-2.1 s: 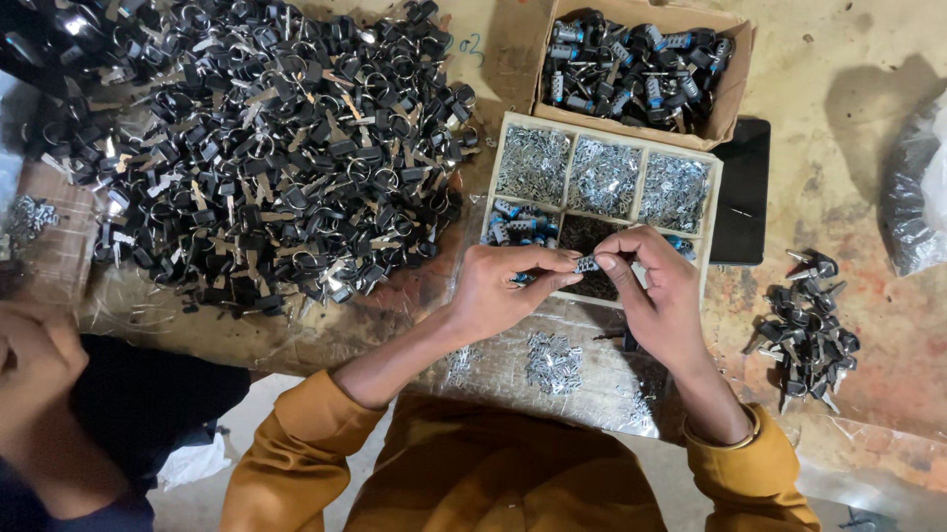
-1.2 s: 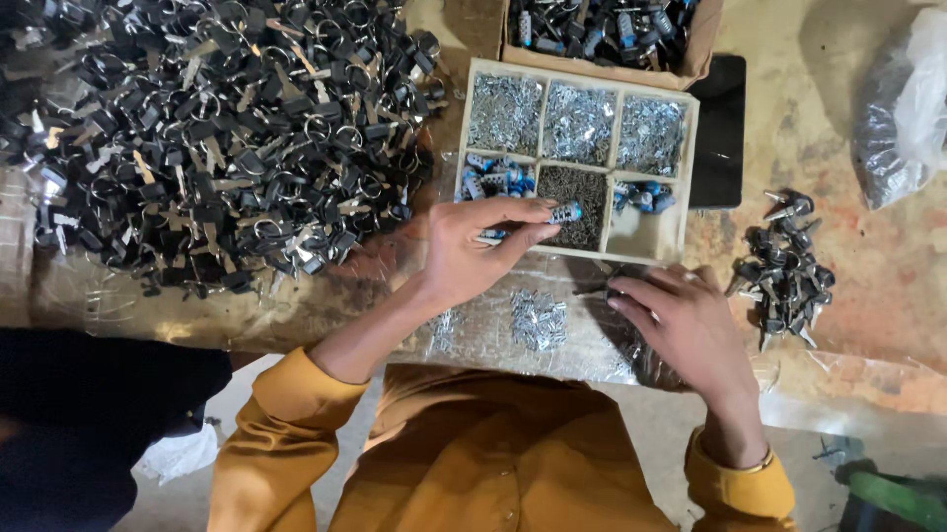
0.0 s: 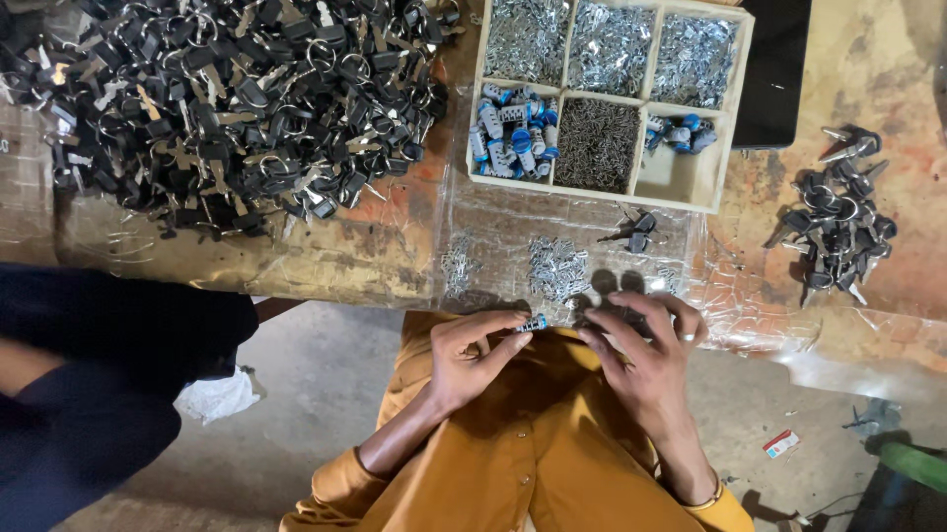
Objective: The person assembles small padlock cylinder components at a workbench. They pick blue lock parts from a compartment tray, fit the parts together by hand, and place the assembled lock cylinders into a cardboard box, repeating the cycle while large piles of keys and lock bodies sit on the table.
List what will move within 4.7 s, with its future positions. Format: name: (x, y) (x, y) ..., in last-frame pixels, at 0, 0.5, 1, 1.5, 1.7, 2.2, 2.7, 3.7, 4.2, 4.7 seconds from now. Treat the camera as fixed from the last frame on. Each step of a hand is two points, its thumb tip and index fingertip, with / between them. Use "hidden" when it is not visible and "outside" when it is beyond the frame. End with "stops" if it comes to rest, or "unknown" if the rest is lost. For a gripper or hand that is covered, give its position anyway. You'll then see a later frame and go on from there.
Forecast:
blue and silver lock cylinder: (533, 322) (536, 320) (539, 320) (536, 318) (534, 321) (473, 316) (484, 314) (446, 314) (493, 318) (520, 321)
left hand: (521, 336)/(517, 320) (524, 336)/(521, 318) (525, 334)/(523, 319) (525, 335)/(521, 316) (523, 337)/(521, 319) (465, 333)/(455, 320) (476, 332)/(470, 315) (441, 334)/(429, 320) (485, 334)/(479, 318) (513, 336)/(508, 320)
right hand: (584, 337)/(592, 318) (556, 330)/(567, 318) (611, 326)/(636, 300) (565, 339)/(560, 325) (548, 331)/(560, 309) (493, 319)/(484, 285) (505, 350)/(507, 343) (471, 284)/(461, 255) (525, 346)/(528, 340) (528, 333)/(539, 320)

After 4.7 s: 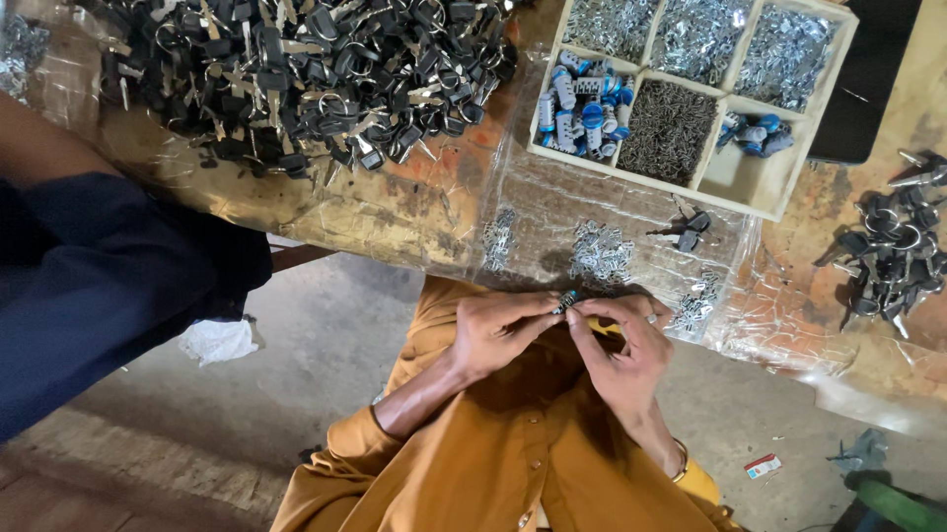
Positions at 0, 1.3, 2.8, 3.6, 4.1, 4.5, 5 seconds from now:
blue and silver lock cylinder: (565, 301) (583, 303) (584, 305) (582, 307) (576, 329) (579, 338) (580, 314)
black-headed keys on a ring: (687, 228) (687, 228) (687, 228) (687, 228) (687, 228) (687, 228) (736, 315)
left hand: (554, 315)/(552, 299) (569, 318)/(566, 297) (572, 316)/(569, 300) (559, 323)/(567, 312) (566, 342)/(567, 319) (568, 335)/(528, 331) (569, 308)/(519, 310)
right hand: (573, 314)/(587, 303) (625, 326)/(617, 303) (656, 337)/(665, 325) (583, 327)/(600, 312) (586, 340)/(591, 316) (586, 356)/(583, 326) (739, 323)/(764, 308)

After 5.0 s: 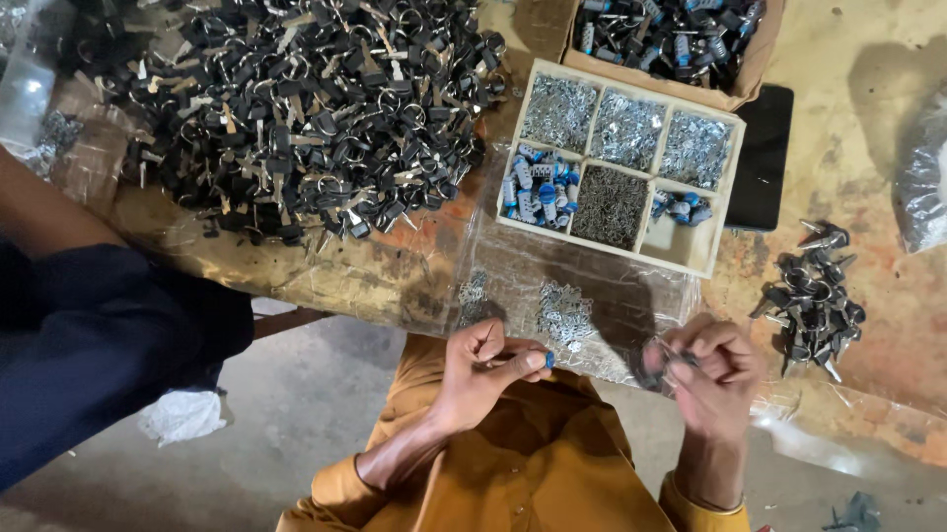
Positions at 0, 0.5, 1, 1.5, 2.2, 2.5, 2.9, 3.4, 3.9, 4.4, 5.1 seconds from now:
blue and silver lock cylinder: hidden hidden hidden hidden hidden hidden (661, 184) (611, 194) (606, 185) stops
black-headed keys on a ring: (681, 359) (579, 367) hidden hidden hidden hidden hidden hidden hidden hidden hidden
black-headed keys on a ring: hidden hidden hidden hidden (813, 339) (656, 297) (641, 293) stops
left hand: (533, 354)/(490, 357) (547, 366)/(501, 364) (563, 416)/(532, 400) (581, 359)/(569, 345) (677, 220)/(703, 200) (680, 222)/(710, 205) (662, 176)/(667, 161) (603, 208)/(612, 181) (599, 197)/(605, 166) (601, 200)/(603, 174) (595, 200)/(595, 179)
right hand: (672, 359)/(689, 345) (576, 381)/(571, 366) outside (802, 309)/(816, 259) (813, 323)/(828, 329) (680, 311)/(693, 291) (669, 243)/(672, 230) (639, 204)/(641, 190) (625, 203)/(633, 191) (632, 193)/(623, 186) (619, 192)/(611, 182)

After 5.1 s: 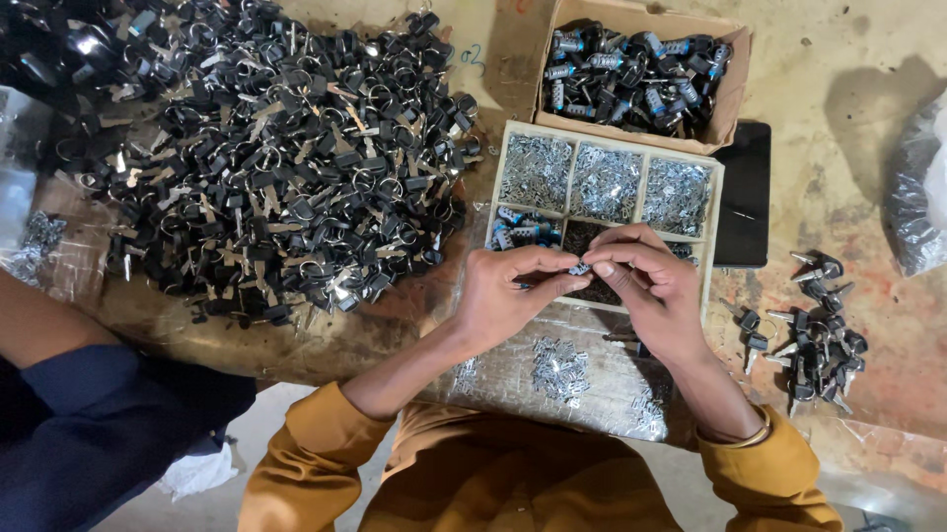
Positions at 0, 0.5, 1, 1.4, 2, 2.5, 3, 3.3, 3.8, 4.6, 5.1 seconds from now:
right hand: (598, 269)/(589, 261) (594, 265)/(586, 255) (595, 267)/(599, 255) (603, 260)/(605, 251) (597, 272)/(591, 268) (590, 268)/(585, 262) (596, 275)/(586, 265) (604, 269)/(604, 254) (612, 258)/(618, 250) (608, 262)/(604, 250) (623, 261)/(621, 240)

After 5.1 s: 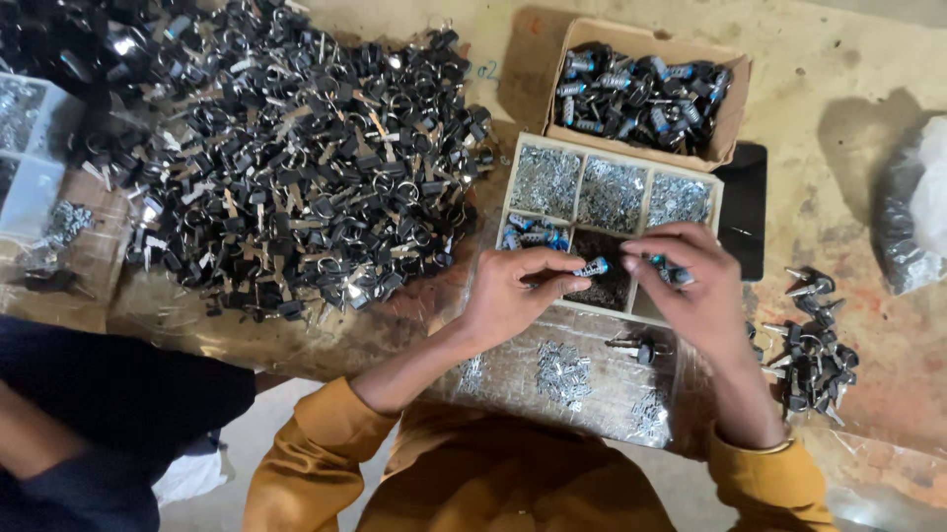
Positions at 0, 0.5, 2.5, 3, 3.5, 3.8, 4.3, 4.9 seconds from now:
right hand: (630, 264)/(629, 244) (683, 61)/(676, 38) unknown

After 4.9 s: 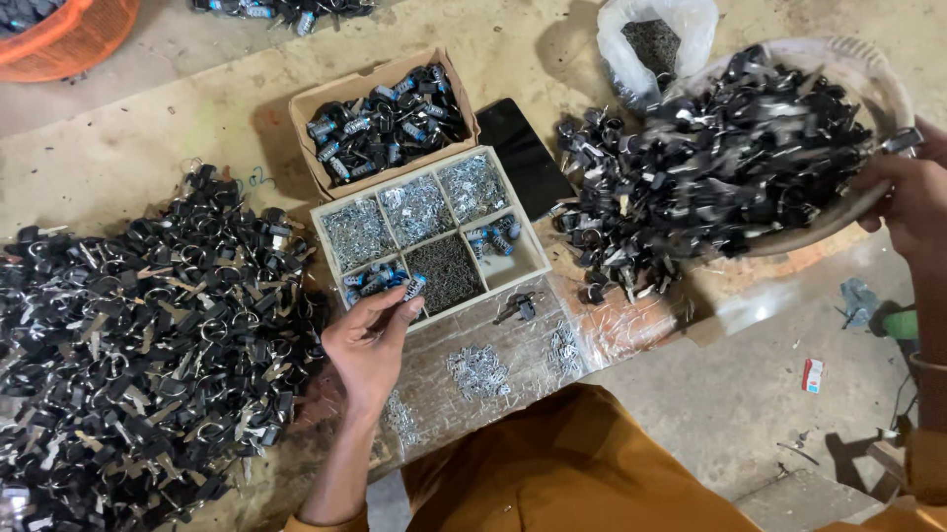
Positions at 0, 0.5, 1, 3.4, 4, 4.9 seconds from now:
white plastic basket: (784, 148) (781, 142) (768, 125) hidden outside outside
heap of black-headed keys: (747, 155) (715, 160) (693, 161) (586, 195) stops
black smartphone: (524, 157) (524, 157) (524, 157) (524, 157) (483, 119) (416, 30)
left hand: (411, 306)/(400, 287) (414, 305)/(402, 287) (416, 304)/(403, 287) (415, 311)/(404, 296) (411, 305)/(402, 290) (406, 319)/(392, 305)
right hand: (860, 174)/(864, 147) (847, 144)/(842, 82) (846, 124)/(863, 68) outside (474, 149)/(481, 106) outside/(349, 4)

